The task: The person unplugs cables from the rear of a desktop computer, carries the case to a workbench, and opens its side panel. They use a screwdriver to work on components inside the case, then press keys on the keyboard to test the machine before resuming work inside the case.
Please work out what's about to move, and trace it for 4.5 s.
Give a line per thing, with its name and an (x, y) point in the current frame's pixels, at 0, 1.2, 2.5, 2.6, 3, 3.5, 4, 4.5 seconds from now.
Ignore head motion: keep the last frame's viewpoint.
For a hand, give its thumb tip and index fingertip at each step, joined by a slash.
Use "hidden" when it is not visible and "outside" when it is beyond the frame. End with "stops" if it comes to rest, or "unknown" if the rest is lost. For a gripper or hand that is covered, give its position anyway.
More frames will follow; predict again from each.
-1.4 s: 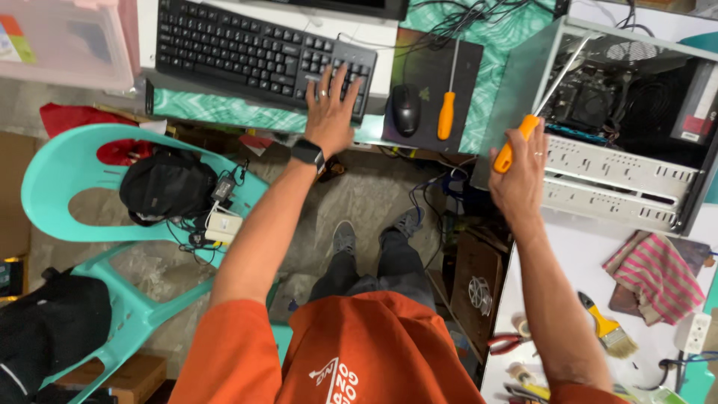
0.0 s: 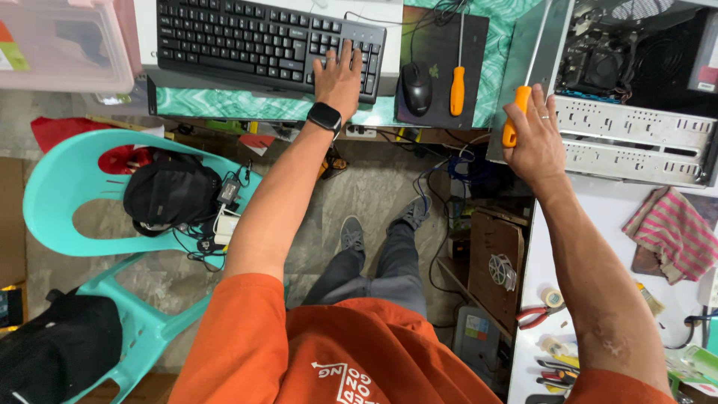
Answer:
orange-handled screwdriver: (526, 83) (520, 91) (497, 106) stops
left hand: (348, 81)/(358, 41) (346, 83)/(352, 49) (349, 78)/(356, 38) (347, 76)/(355, 38) (344, 71)/(353, 36) (344, 69)/(351, 35) (348, 63)/(353, 32) (343, 67)/(355, 29)
right hand: (509, 136)/(507, 109) (494, 135)/(505, 113) (500, 134)/(508, 114) stops

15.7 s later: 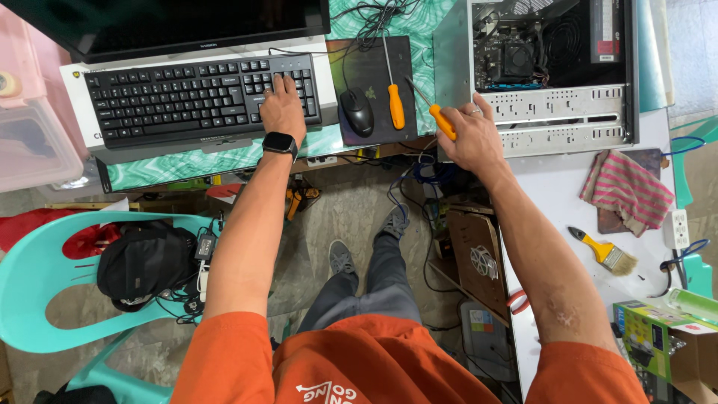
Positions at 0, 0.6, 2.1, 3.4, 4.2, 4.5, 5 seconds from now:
orange-handled screwdriver: (432, 107) (433, 106) (446, 143) outside outside outside (444, 393)
left hand: (288, 102)/(283, 72) (301, 112)/(290, 77) (415, 88)/(414, 81) (437, 371)/(429, 369) (447, 399)/(446, 393) (447, 391)/(449, 389) (457, 374)/(475, 381)
right hand: (440, 133)/(444, 112) (438, 131)/(443, 112) (433, 139)/(450, 137) (437, 399)/(450, 403) outside outside (460, 373)/(467, 374)

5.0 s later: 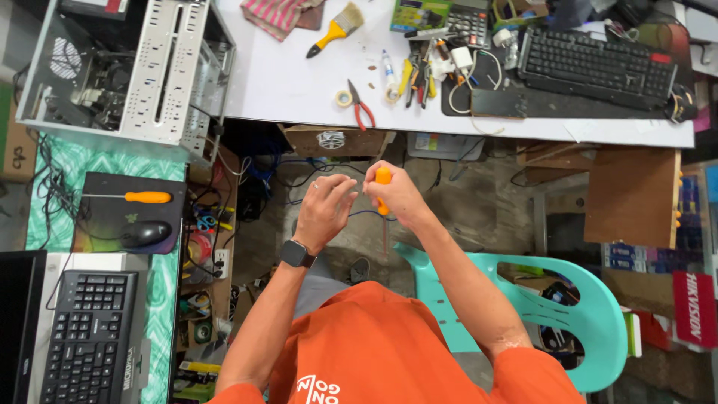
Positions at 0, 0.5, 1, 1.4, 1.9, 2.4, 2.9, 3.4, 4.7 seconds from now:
orange-handled screwdriver: (384, 206) (384, 140) (310, 72) (210, 35) outside outside outside stops
left hand: (352, 195)/(352, 182) (299, 158)/(299, 146) (224, 90)/(220, 79) (147, 95)/(140, 85) (154, 87)/(128, 85) (152, 78)/(115, 84) (143, 81)/(117, 90) (129, 118)/(89, 121) (119, 128)/(87, 120)
right hand: (368, 188)/(370, 182) (387, 107)/(391, 103) (298, 53)/(302, 45) (216, 40)/(198, 17) (160, 5)/(138, 0) outside outside outside outside

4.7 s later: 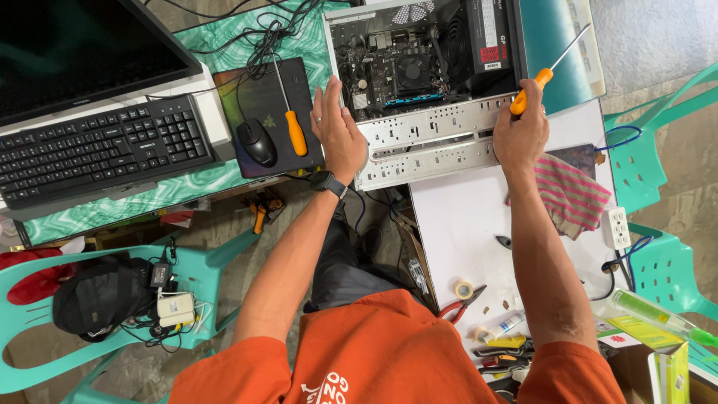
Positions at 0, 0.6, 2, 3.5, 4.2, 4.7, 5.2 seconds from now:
left hand: (344, 111)/(339, 82) (345, 111)/(338, 81) (346, 111)/(348, 89) (388, 90)/(408, 40) (392, 91)/(407, 46) (394, 88)/(404, 50) (402, 64)/(410, 29)

